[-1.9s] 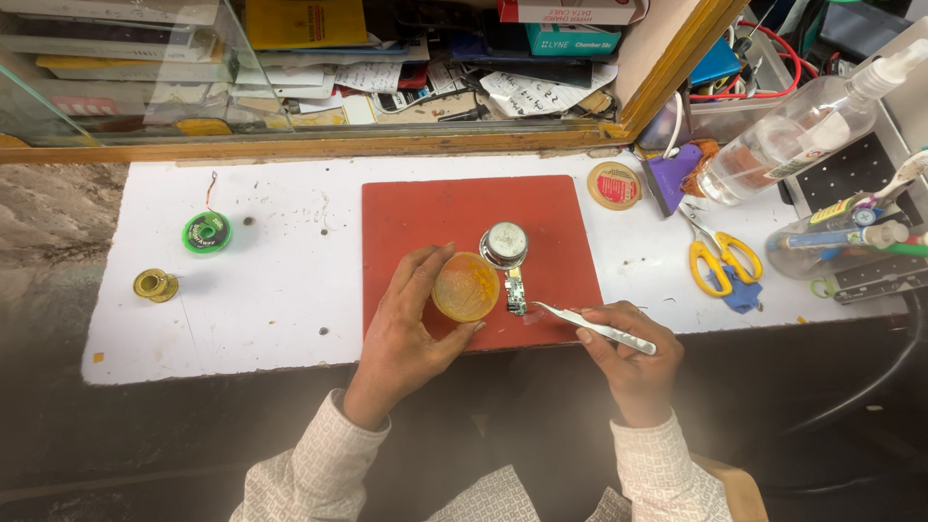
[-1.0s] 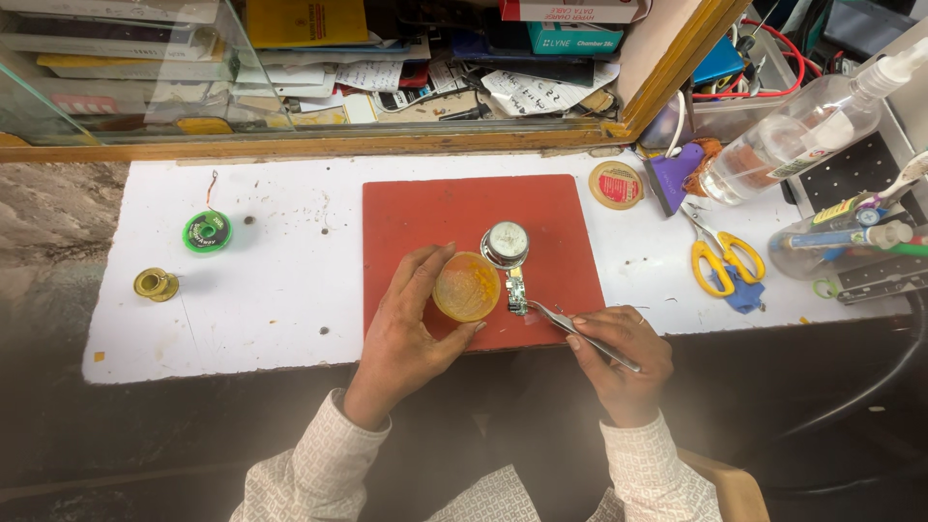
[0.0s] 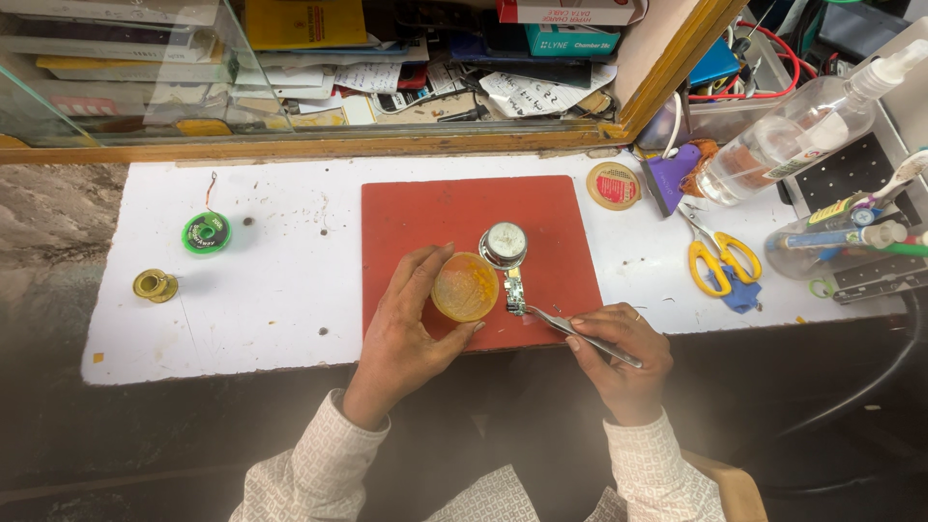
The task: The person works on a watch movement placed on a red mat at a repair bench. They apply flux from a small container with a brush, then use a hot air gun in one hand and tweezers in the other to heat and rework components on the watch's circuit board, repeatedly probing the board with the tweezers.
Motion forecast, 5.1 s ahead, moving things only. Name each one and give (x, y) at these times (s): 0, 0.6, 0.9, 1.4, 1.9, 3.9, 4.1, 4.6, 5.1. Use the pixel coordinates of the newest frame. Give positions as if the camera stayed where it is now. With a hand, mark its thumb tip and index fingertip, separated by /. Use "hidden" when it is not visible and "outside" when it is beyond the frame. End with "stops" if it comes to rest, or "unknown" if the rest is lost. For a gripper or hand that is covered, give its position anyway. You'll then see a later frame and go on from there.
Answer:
round yellow flux container: (464, 287) (463, 280) (467, 278) (459, 276) (459, 275) (431, 292) (430, 295) (428, 308) (448, 324)
curved metal tweezers: (586, 338) (588, 329) (591, 328) (583, 324) (583, 323) (554, 336) (552, 340) (561, 345) (568, 349)
left hand: (477, 327)/(449, 245) (475, 320)/(449, 239) (480, 316)/(452, 236) (471, 316)/(444, 235) (474, 313)/(445, 235) (447, 332)/(419, 250) (444, 337)/(415, 255) (438, 352)/(413, 279) (462, 340)/(437, 298)
right hand: (570, 336)/(577, 322) (572, 331)/(580, 318) (575, 330)/(583, 314) (566, 325)/(574, 313) (568, 324)/(575, 311) (544, 338)/(551, 322) (542, 340)/(550, 326) (556, 349)/(562, 338) (581, 353)/(585, 347)

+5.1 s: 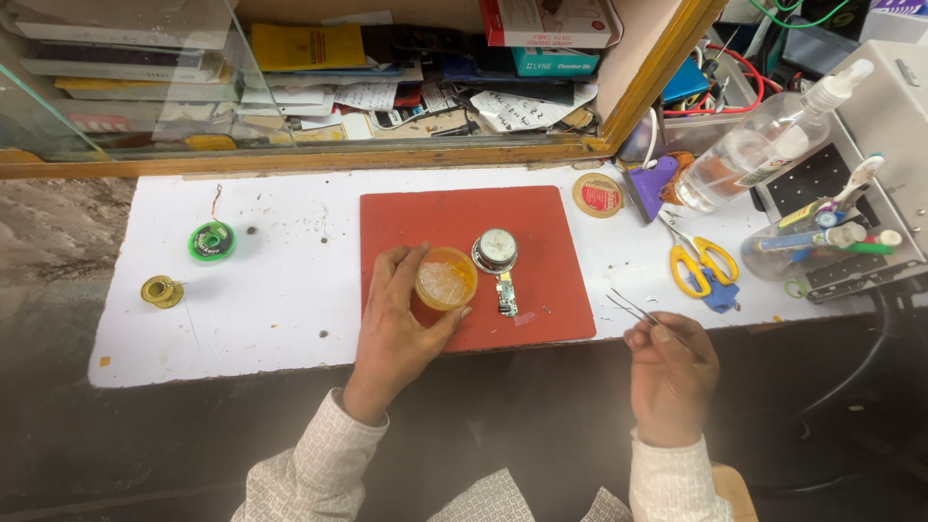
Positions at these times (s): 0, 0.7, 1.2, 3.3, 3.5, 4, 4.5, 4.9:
round yellow flux container: (445, 280) (416, 240) (418, 239) (411, 240) (417, 240) (428, 243) stops
curved metal tweezers: (648, 318) (677, 306) (627, 242) (589, 212) stops
black corded soldering iron: hidden hidden hidden hidden (721, 319) (631, 271) stops
left hand: (468, 308)/(427, 238) (433, 271)/(393, 205) (435, 271)/(391, 204) (429, 270)/(383, 205) (434, 270)/(389, 205) (445, 272)/(399, 208) stops
right hand: (661, 329)/(668, 318) (682, 312)/(671, 297) (624, 252)/(622, 240) unknown

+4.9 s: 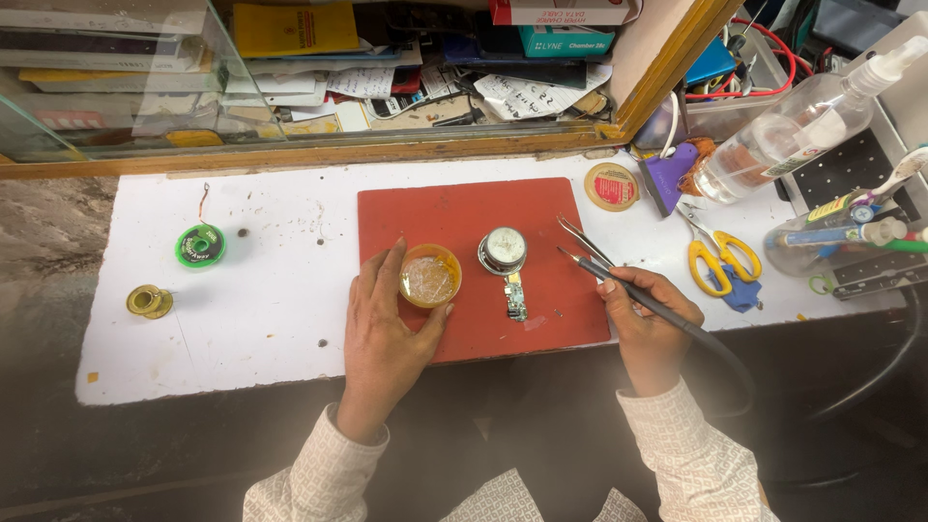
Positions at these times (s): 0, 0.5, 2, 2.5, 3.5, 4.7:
black corded soldering iron: (637, 294) (647, 298) (617, 339) (616, 338) (614, 335) (615, 329)
right hand: (609, 284)/(615, 271) (634, 293)/(631, 282) (594, 339)/(598, 330) (594, 338)/(600, 328) (593, 334)/(598, 325) (595, 330)/(596, 320)

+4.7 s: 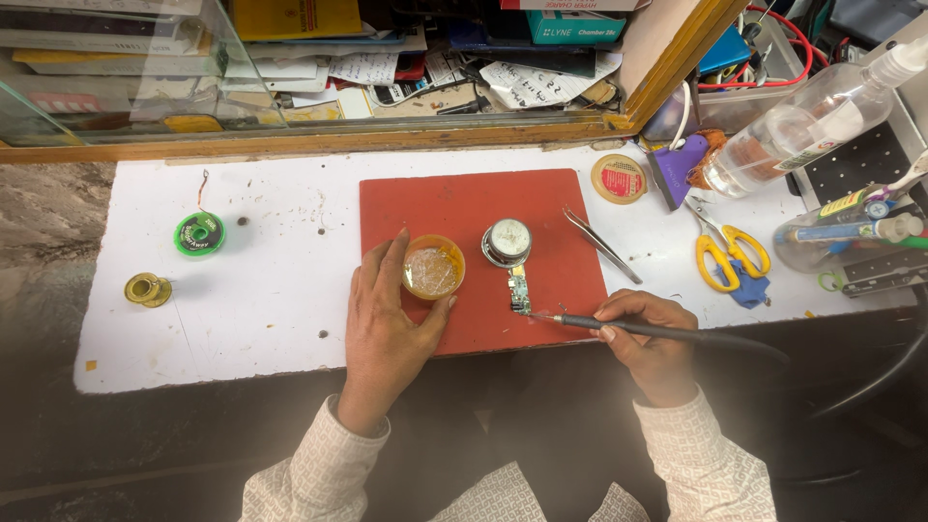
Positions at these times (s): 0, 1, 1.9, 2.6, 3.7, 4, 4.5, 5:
black corded soldering iron: (624, 326) (621, 322) (621, 321) (626, 326) (626, 328) (625, 329) (658, 280) (654, 240)
right hand: (603, 327)/(604, 316) (601, 321)/(601, 310) (602, 322)/(601, 311) (604, 326)/(604, 314) (603, 329)/(605, 316) (604, 329)/(606, 318) (636, 277)/(641, 258) (618, 229)/(620, 208)

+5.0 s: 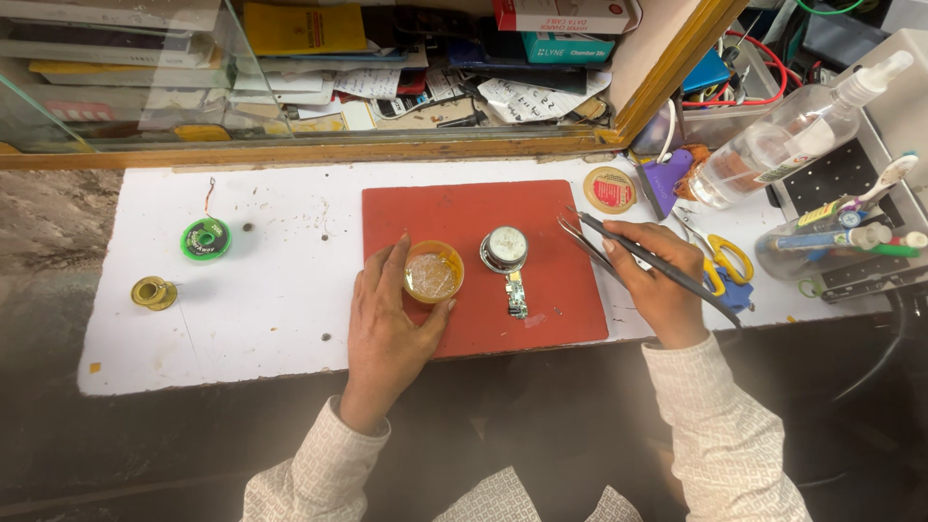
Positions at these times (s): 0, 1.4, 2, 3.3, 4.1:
black corded soldering iron: (642, 254) (637, 323) (615, 337) stops
right hand: (608, 243)/(610, 223) (608, 312)/(607, 295) (596, 338)/(595, 324) stops

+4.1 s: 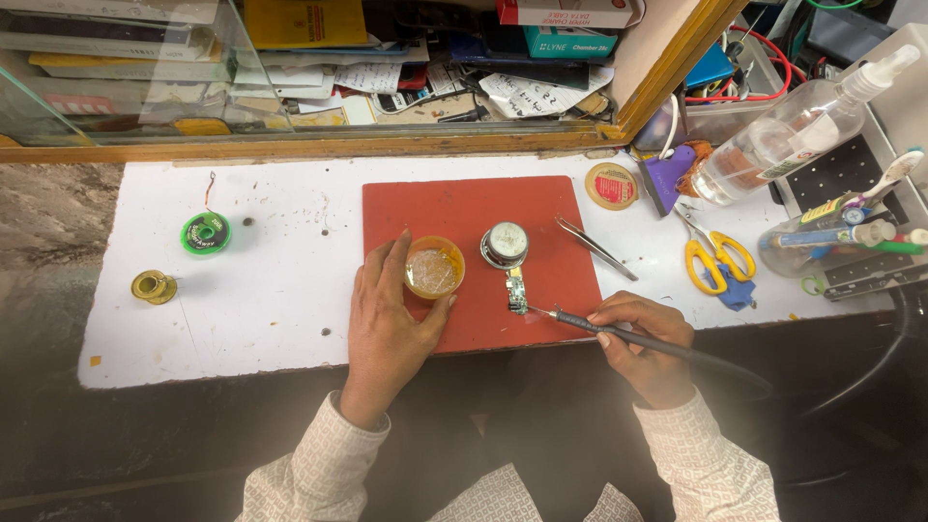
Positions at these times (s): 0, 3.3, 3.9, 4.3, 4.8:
round yellow flux container: (432, 268) (274, 262) (274, 262) (274, 262) (307, 262)
curved metal tweezers: (597, 249) (597, 249) (597, 249) (592, 241) (604, 281)
left hand: (450, 298)/(402, 234) (279, 293)/(193, 273) (298, 282)/(221, 267) (312, 278)/(220, 247) (335, 284)/(261, 239)

